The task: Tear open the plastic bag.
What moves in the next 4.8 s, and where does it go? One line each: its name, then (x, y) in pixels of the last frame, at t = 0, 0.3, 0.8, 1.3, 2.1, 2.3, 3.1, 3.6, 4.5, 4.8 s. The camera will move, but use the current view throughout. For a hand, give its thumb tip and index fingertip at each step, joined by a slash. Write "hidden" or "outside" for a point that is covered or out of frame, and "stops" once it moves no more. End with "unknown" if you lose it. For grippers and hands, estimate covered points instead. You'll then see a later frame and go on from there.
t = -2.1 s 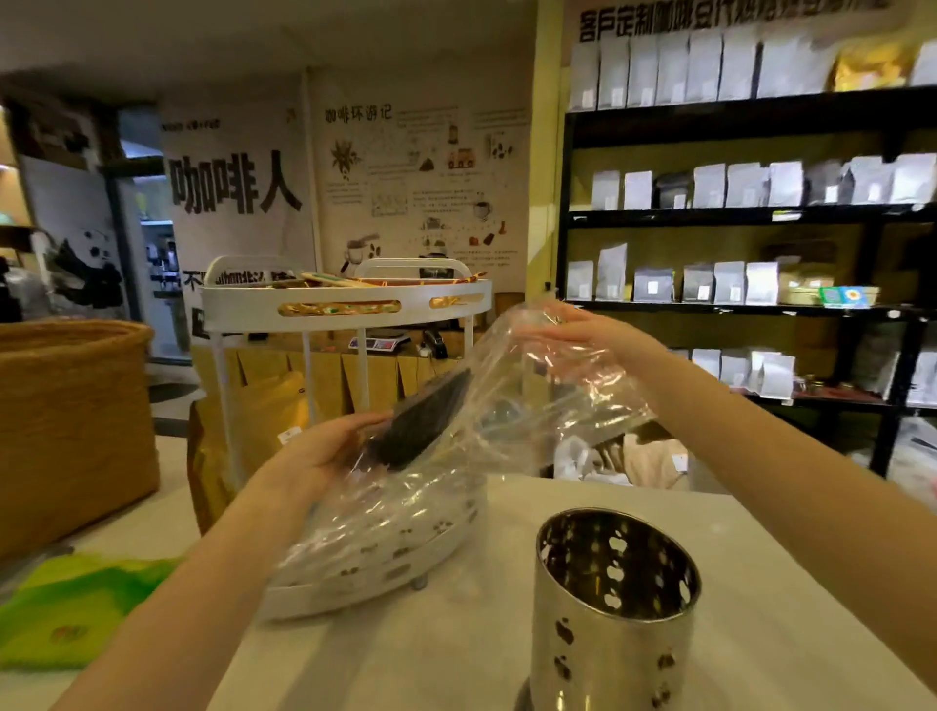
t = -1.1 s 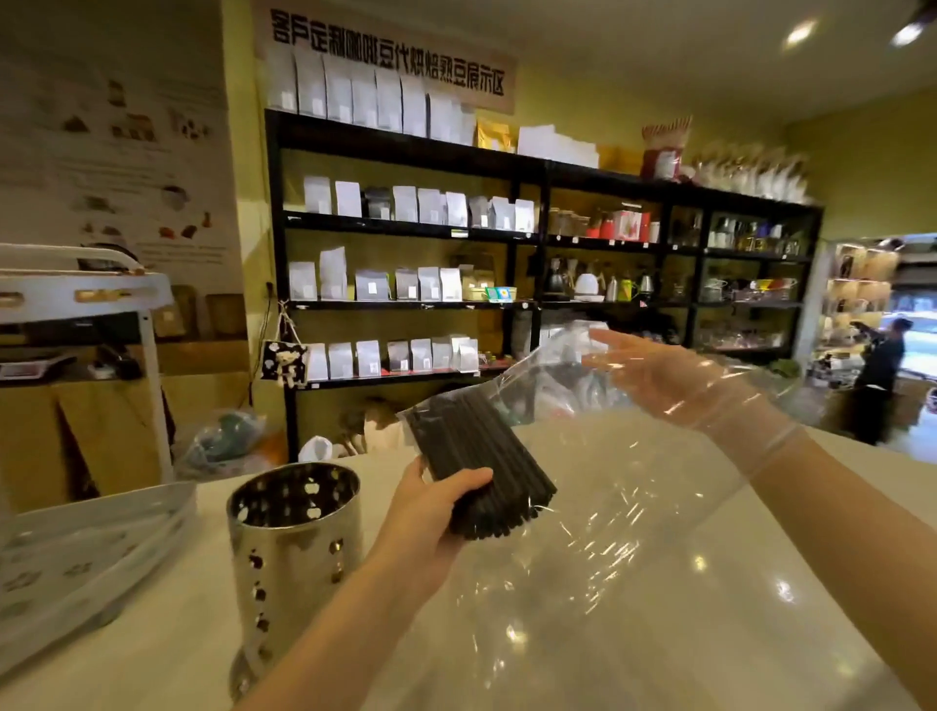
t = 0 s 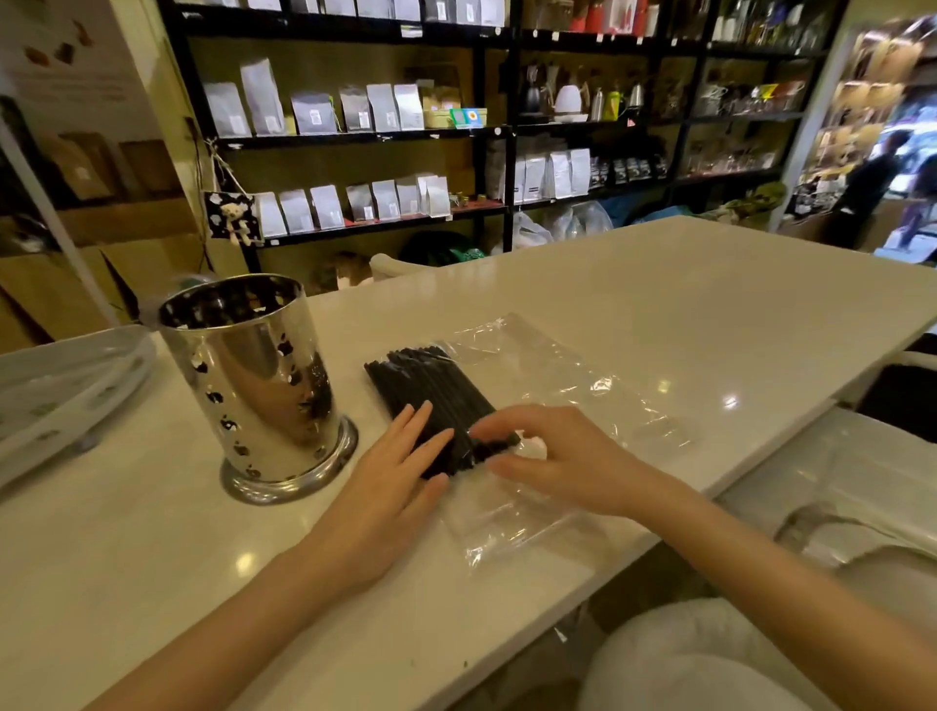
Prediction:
clear plastic bag: (530, 418) (527, 421) (520, 423) (520, 420) (536, 416) (531, 420) (539, 421) (547, 434) (534, 485) (524, 459)
left hand: (460, 472)/(454, 415) (452, 500)/(445, 423) (441, 502)/(446, 424) (449, 513)/(446, 423) (583, 506)/(592, 473) (589, 492)/(604, 459) (610, 451)/(614, 409) (613, 449)/(613, 409) (457, 453)/(421, 396) (448, 438)/(415, 389)
right hand: (487, 460)/(467, 431) (473, 527)/(440, 494) (453, 523)/(431, 495) (463, 511)/(459, 510) (537, 547)/(519, 537) (608, 461)/(555, 419) (648, 471)/(628, 470) (691, 532)/(671, 525) (536, 383)/(551, 359) (525, 383)/(540, 366)

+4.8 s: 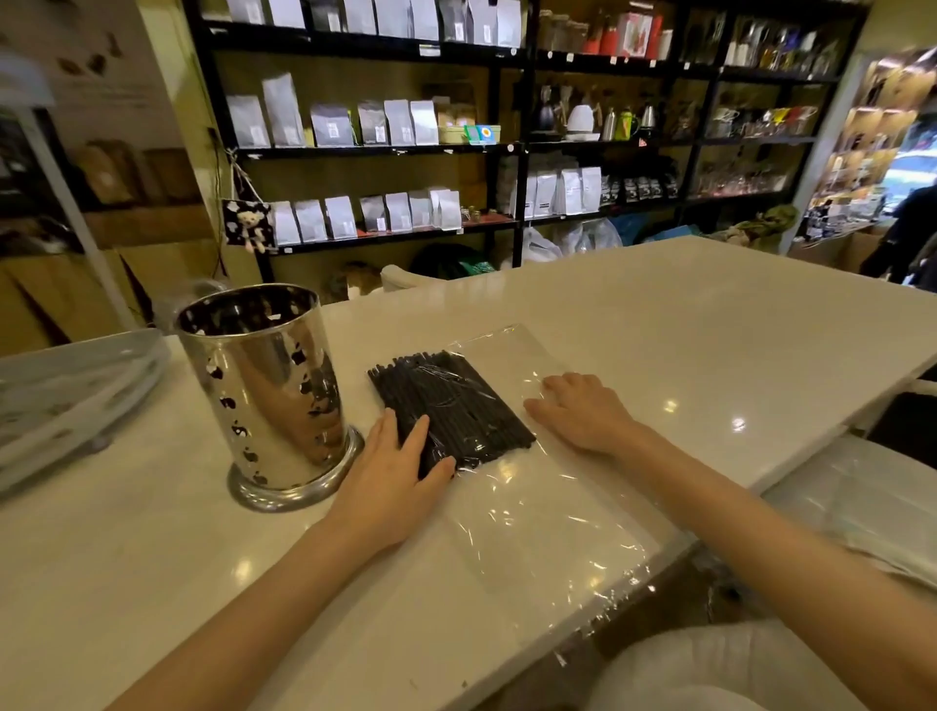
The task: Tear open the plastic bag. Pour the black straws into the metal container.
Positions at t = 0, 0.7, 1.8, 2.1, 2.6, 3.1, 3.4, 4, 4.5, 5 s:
clear plastic bag: (527, 476) (535, 473) (418, 235) (337, 176) (312, 211) (309, 176) (309, 166) (326, 156) (333, 146) (309, 127)
bunch of black straws: (449, 410) (450, 411) (369, 239) (200, 130) (183, 162) (204, 115) (201, 113) (198, 97) (199, 95) (232, 217)
left hand: (452, 452)/(421, 403) (418, 422)/(410, 413) (337, 205)/(398, 218) (130, 61)/(221, 101) (197, 141)/(213, 165) (231, 138)/(234, 144) (230, 140)/(225, 137) (248, 118)/(226, 121) (251, 125)/(233, 115) (224, 134)/(205, 97)
right hand: (531, 399)/(545, 383) (548, 376)/(563, 367) outside outside (321, 21)/(319, 29) (356, 52)/(363, 65) (390, 71)/(381, 66) (398, 49)/(391, 49) (408, 49)/(399, 42) (411, 64)/(404, 67)

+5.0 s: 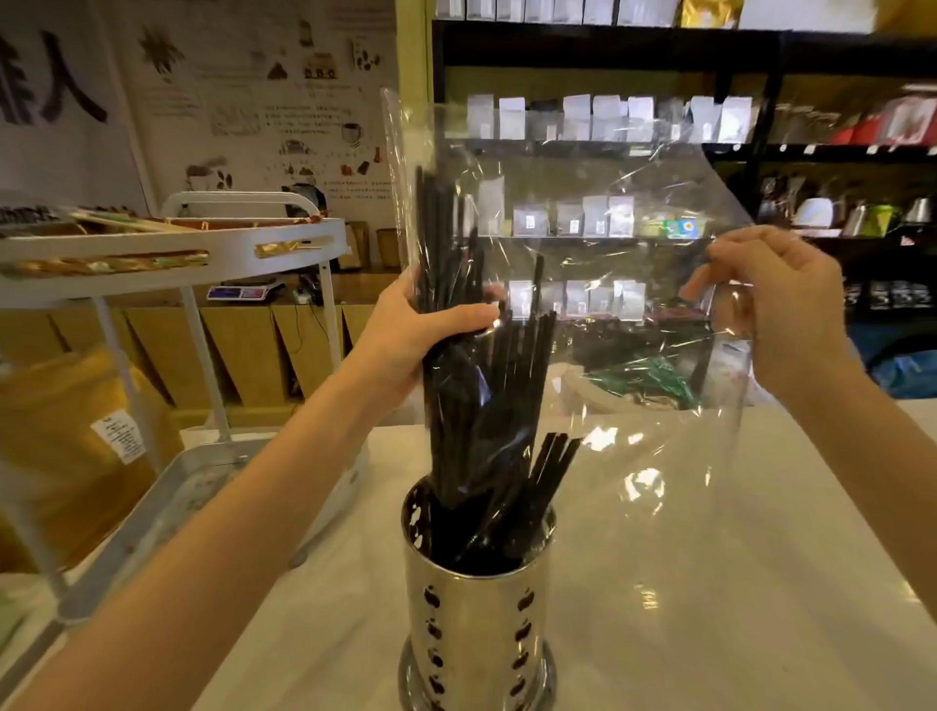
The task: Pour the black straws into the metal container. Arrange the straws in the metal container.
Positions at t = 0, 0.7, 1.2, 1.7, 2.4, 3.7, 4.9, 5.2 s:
clear plastic bag: (578, 308) (549, 237) (550, 162) (549, 226) (570, 102) outside outside outside
bunch of black straws: (476, 396) (481, 493) (481, 493) (481, 493) (481, 493) (481, 493) (488, 501) (483, 481)
left hand: (494, 321)/(478, 272) (450, 238)/(446, 196) (374, 158)/(414, 155) (425, 303)/(517, 372) (406, 249)/(539, 312) outside (514, 491)/(445, 379) (496, 498)/(500, 464)
right hand: (717, 240)/(714, 249) (671, 234)/(673, 229) (707, 178)/(682, 174) (683, 201)/(661, 201) (736, 13)/(716, 14) (828, 601)/(851, 593) (496, 534)/(507, 416) (463, 517)/(487, 388)

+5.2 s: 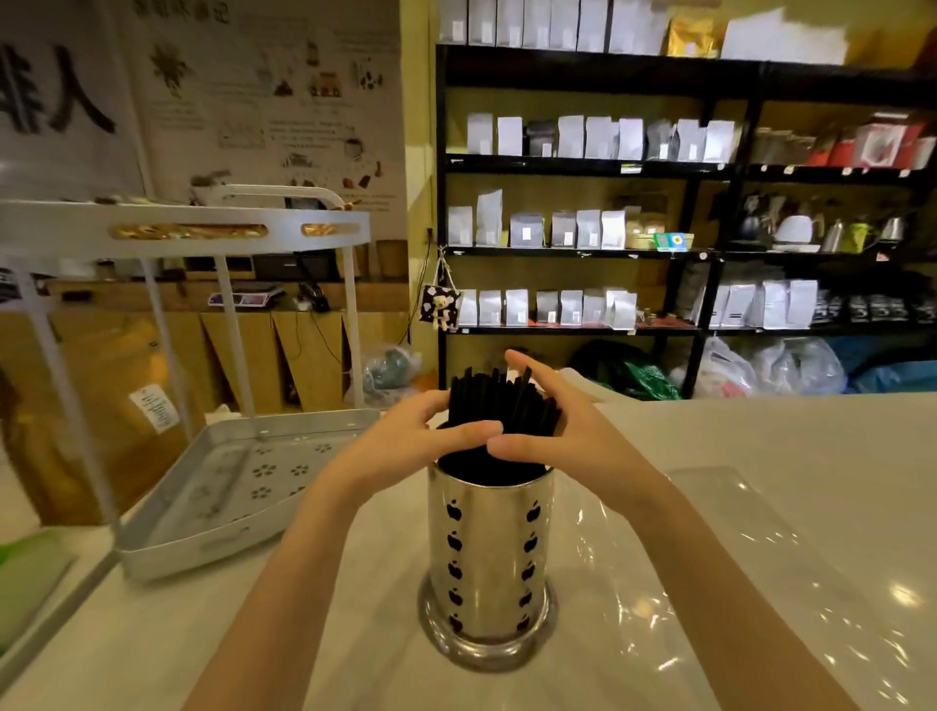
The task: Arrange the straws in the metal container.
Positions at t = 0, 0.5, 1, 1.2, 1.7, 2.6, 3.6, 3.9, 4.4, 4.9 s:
bunch of black straws: (498, 418) (504, 423) (497, 432) (503, 436) (498, 446) (495, 440) stops
single black straw: hidden hidden hidden hidden hidden hidden (708, 319) (570, 337) (389, 296) (457, 379)
left hand: (510, 422)/(513, 398) (512, 406)/(526, 408) (528, 491)/(535, 419) (541, 511)/(552, 426) (534, 514)/(541, 431) (529, 439)/(532, 412) (536, 406)/(545, 365) (503, 373)/(505, 301) (292, 249)/(261, 208) (461, 372)/(466, 319)
right hand: (483, 439)/(500, 344) (484, 413)/(477, 385) (486, 469)/(476, 379) (478, 472)/(460, 384) (476, 482)/(455, 387) (528, 439)/(514, 416) (906, 243)/(896, 234) (698, 305)/(700, 298) (541, 371)/(529, 380) (544, 457)/(527, 406)

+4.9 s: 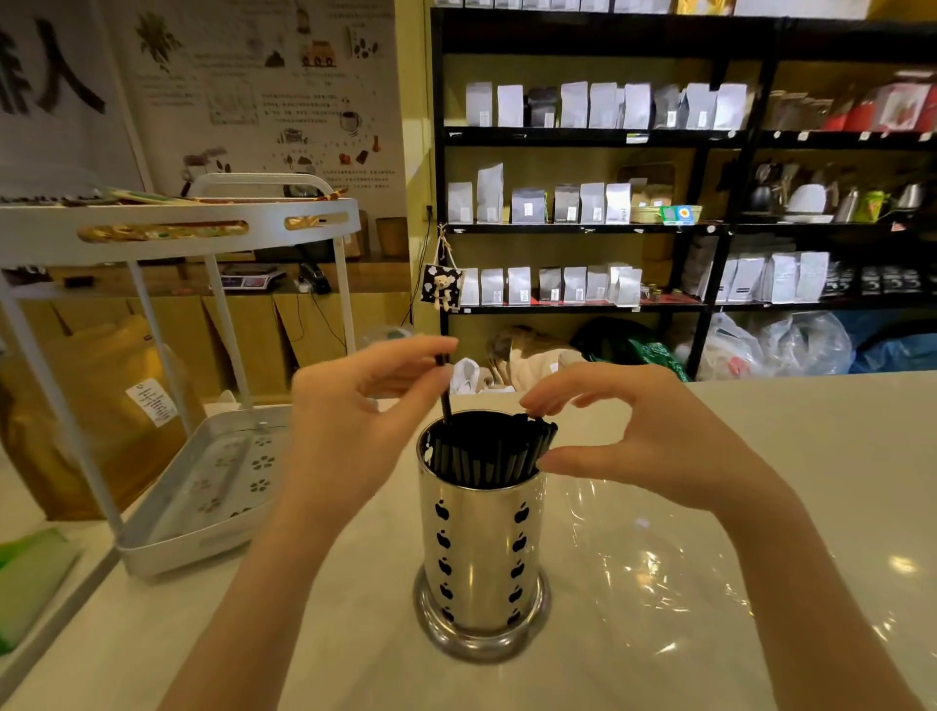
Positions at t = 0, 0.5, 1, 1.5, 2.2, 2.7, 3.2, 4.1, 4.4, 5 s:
single black straw: hidden hidden (584, 382) (606, 334) (415, 390) hidden hidden hidden hidden hidden
single black straw: hidden hidden hidden hidden hidden hidden hidden (493, 384) (573, 278) (393, 338)
left hand: (448, 376)/(452, 323) (490, 387)/(518, 430) (534, 457)/(540, 391) (482, 379)/(484, 330) (394, 326)/(384, 283) (455, 420)/(471, 404) (440, 442)/(471, 416) (498, 438)/(513, 405) (503, 436)/(504, 366) (351, 270)/(329, 203)
right hand: (534, 462)/(516, 410) (530, 458)/(506, 407) (640, 311)/(636, 274) (740, 290)/(753, 273) (515, 425)/(497, 387) (483, 475)/(479, 426) (468, 450)/(454, 436) (503, 318)/(491, 274) (712, 103)/(723, 66) (544, 359)/(521, 374)

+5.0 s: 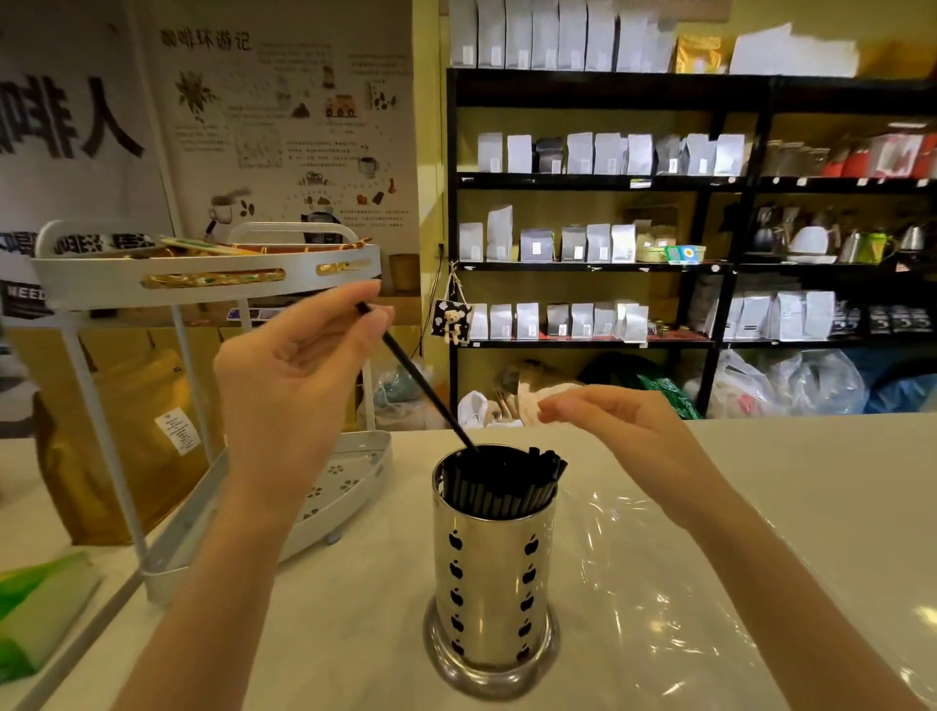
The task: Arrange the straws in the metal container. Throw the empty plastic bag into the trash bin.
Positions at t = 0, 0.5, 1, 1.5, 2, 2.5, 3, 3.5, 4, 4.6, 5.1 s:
clear plastic bag: (703, 608) (703, 608) (703, 608) (703, 608) (703, 608) outside outside outside (880, 631) (883, 677) outside
bunch of black straws: (501, 481) (501, 481) (501, 476) (503, 475) (489, 466) stops
left hand: (384, 318)/(367, 262) (481, 450)/(506, 446) (499, 461)/(510, 480) (493, 486)/(513, 480) (583, 538)/(583, 495) (652, 652)/(611, 591) (659, 615)/(659, 588) (685, 534)/(669, 501) (798, 535)/(666, 394) (774, 603)/(722, 532) (709, 557)/(699, 504)
right hand: (553, 398)/(532, 411) (509, 551)/(509, 432) (480, 486)/(472, 462) (486, 513)/(490, 482) (592, 520)/(592, 452) (868, 647)/(903, 672) (895, 643)/(902, 603) outside outside (931, 625)/(928, 629) outside

